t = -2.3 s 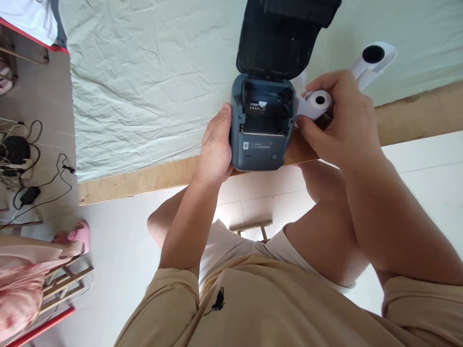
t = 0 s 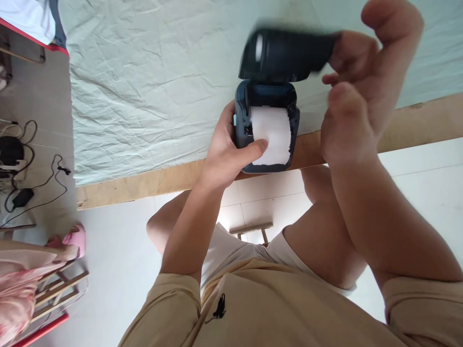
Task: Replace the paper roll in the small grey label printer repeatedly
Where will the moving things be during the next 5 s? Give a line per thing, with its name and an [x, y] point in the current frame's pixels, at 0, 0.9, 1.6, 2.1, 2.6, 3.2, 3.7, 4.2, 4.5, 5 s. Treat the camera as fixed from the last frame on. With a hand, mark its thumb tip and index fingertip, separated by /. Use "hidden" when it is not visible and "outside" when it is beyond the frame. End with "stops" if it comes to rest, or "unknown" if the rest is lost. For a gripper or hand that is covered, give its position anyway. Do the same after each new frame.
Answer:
white paper roll with small core: [271, 127] [268, 141] [271, 118] [301, 108] [328, 100] [312, 104] stops
thin white paper roll with wide black core: [378, 72] [378, 72] [378, 72] [378, 72] [378, 72] [373, 75] [279, 105] [267, 129] [269, 131] [270, 153]
left hand: [274, 135]/[258, 110] [228, 95]/[257, 101] [229, 100]/[251, 112] [244, 96]/[257, 123] [241, 92]/[262, 114] [245, 94]/[259, 120] [239, 102]/[255, 123] [273, 112]/[259, 122] [267, 128]/[259, 117] [257, 109]/[263, 116]
right hand: [326, 98]/[350, 14] [286, 116]/[291, 79] [297, 91]/[301, 86] unknown

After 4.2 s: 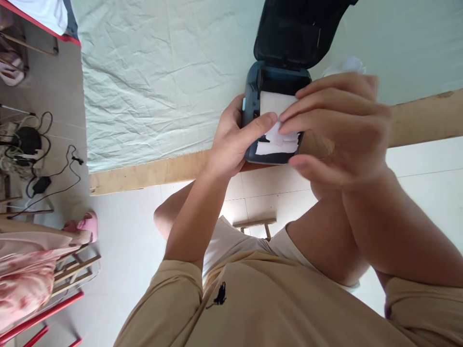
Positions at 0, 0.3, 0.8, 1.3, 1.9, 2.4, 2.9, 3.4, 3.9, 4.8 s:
white paper roll with small core: [343, 67] [343, 67] [343, 67] [343, 67] [343, 67] [343, 67] [343, 67] [343, 67] [343, 67] [343, 93]
thin white paper roll with wide black core: [278, 114] [280, 118] [280, 143] [280, 140] [283, 107] [283, 112] [436, 41] [392, 65] [405, 58] [405, 58]
left hand: [284, 97]/[268, 108] [277, 115]/[268, 104] [267, 94]/[273, 102] [237, 86]/[277, 91] [241, 91]/[265, 102] [241, 89]/[258, 115] [235, 92]/[258, 106] [247, 89]/[278, 97] [248, 83]/[282, 95] [250, 75]/[286, 92]
right hand: [286, 159]/[284, 138] [333, 79]/outside [300, 114]/[314, 150] [301, 113]/[311, 148] [354, 59]/[372, 86] [287, 115]/[280, 96] [410, 47]/[428, 46] [355, 96]/[387, 63] [365, 92]/[389, 29] [303, 106]/[318, 78]

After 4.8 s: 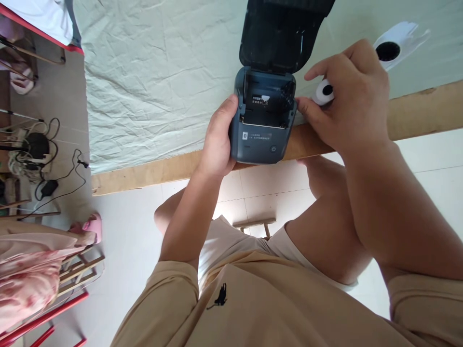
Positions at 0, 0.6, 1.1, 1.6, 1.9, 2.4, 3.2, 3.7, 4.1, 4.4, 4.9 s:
white paper roll with small core: [323, 93] [309, 93] [311, 94] [318, 84] [332, 69] [275, 84] [264, 119] [266, 122] [267, 138] stops
left hand: [233, 79]/[268, 94] [235, 75]/[266, 94] [228, 90]/[265, 100] [232, 89]/[256, 103] [243, 80]/[259, 107] [248, 78]/[260, 105] [266, 113]/[251, 97] [258, 120]/[258, 99] [265, 98]/[258, 105] [256, 99]/[258, 103] [255, 108]/[258, 107]
right hand: [291, 106]/[303, 79] [300, 116]/[309, 65] [302, 115]/[295, 89] [299, 107]/[316, 62] [300, 117]/[327, 52] [261, 103]/[277, 92] [278, 125]/[283, 124] [301, 97]/[329, 14] [283, 103]/[276, 68] [277, 108]/[277, 69] [275, 109]/[273, 72]

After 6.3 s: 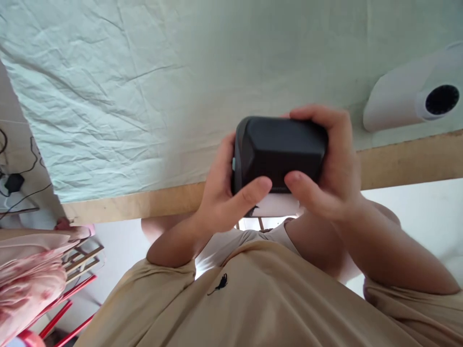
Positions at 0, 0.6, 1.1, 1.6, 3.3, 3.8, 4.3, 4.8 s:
grey label printer: [279, 162] [280, 157] [277, 177] [277, 174] [275, 168] stops
white paper roll with small core: [275, 205] [276, 204] [276, 201] [275, 202] outside outside stops
thin white paper roll with wide black core: [412, 98] [412, 98] [412, 98] [412, 98] [412, 98] [400, 99] [372, 106] [378, 112]
left hand: [262, 178]/[259, 132] [264, 185]/[258, 128] [266, 174]/[262, 155] [228, 145]/[257, 154] [249, 146]/[267, 137] [251, 147]/[269, 140] [243, 146]/[266, 136] [243, 145]/[266, 137]
right hand: [281, 181]/[286, 114] [279, 185]/[286, 110] [286, 190]/[286, 126] [284, 179]/[292, 114] outside [369, 117]/[412, 77] [359, 127]/[390, 74] [360, 132]/[389, 75]

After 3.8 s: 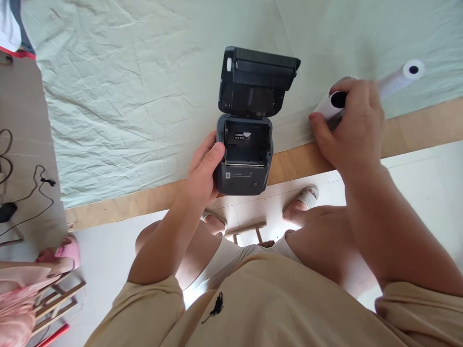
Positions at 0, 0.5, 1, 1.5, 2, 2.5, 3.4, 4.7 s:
thin white paper roll with wide black core: [330, 106] [312, 111] [316, 114] [257, 132] [254, 134] [243, 155] [249, 170] [253, 138]
left hand: [222, 136]/[237, 134] [217, 136]/[236, 132] [217, 136]/[236, 133] [224, 134]/[238, 137] [226, 133]/[238, 137] [237, 145]/[237, 138] [231, 142]/[235, 130] [222, 130]/[241, 143]
right hand: [314, 119]/[329, 91] [308, 126]/[313, 90] [309, 130]/[311, 90] [262, 138]/[259, 135] [261, 141]/[253, 143] [242, 186]/[249, 181] [253, 151]/[251, 113] [252, 146]/[252, 133]

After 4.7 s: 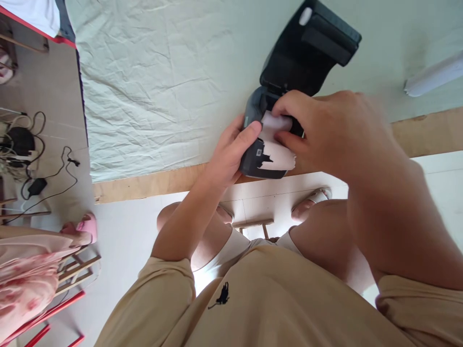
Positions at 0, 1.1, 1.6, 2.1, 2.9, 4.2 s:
white paper roll with small core: [435, 75] [435, 75] [414, 72] [401, 67] [275, 124] [269, 159]
thin white paper roll with wide black core: [277, 125] [324, 96] stops
left hand: [256, 106]/[269, 125] [253, 117]/[263, 122] [248, 119]/[264, 119] [252, 118]/[264, 122] [257, 115]/[264, 124] [262, 116]/[263, 119]
right hand: [277, 132]/[279, 118] [347, 99]/[378, 57] [372, 101]/[429, 38] [342, 107]/[406, 43] [299, 116]/[289, 121] [276, 139]/[314, 143]

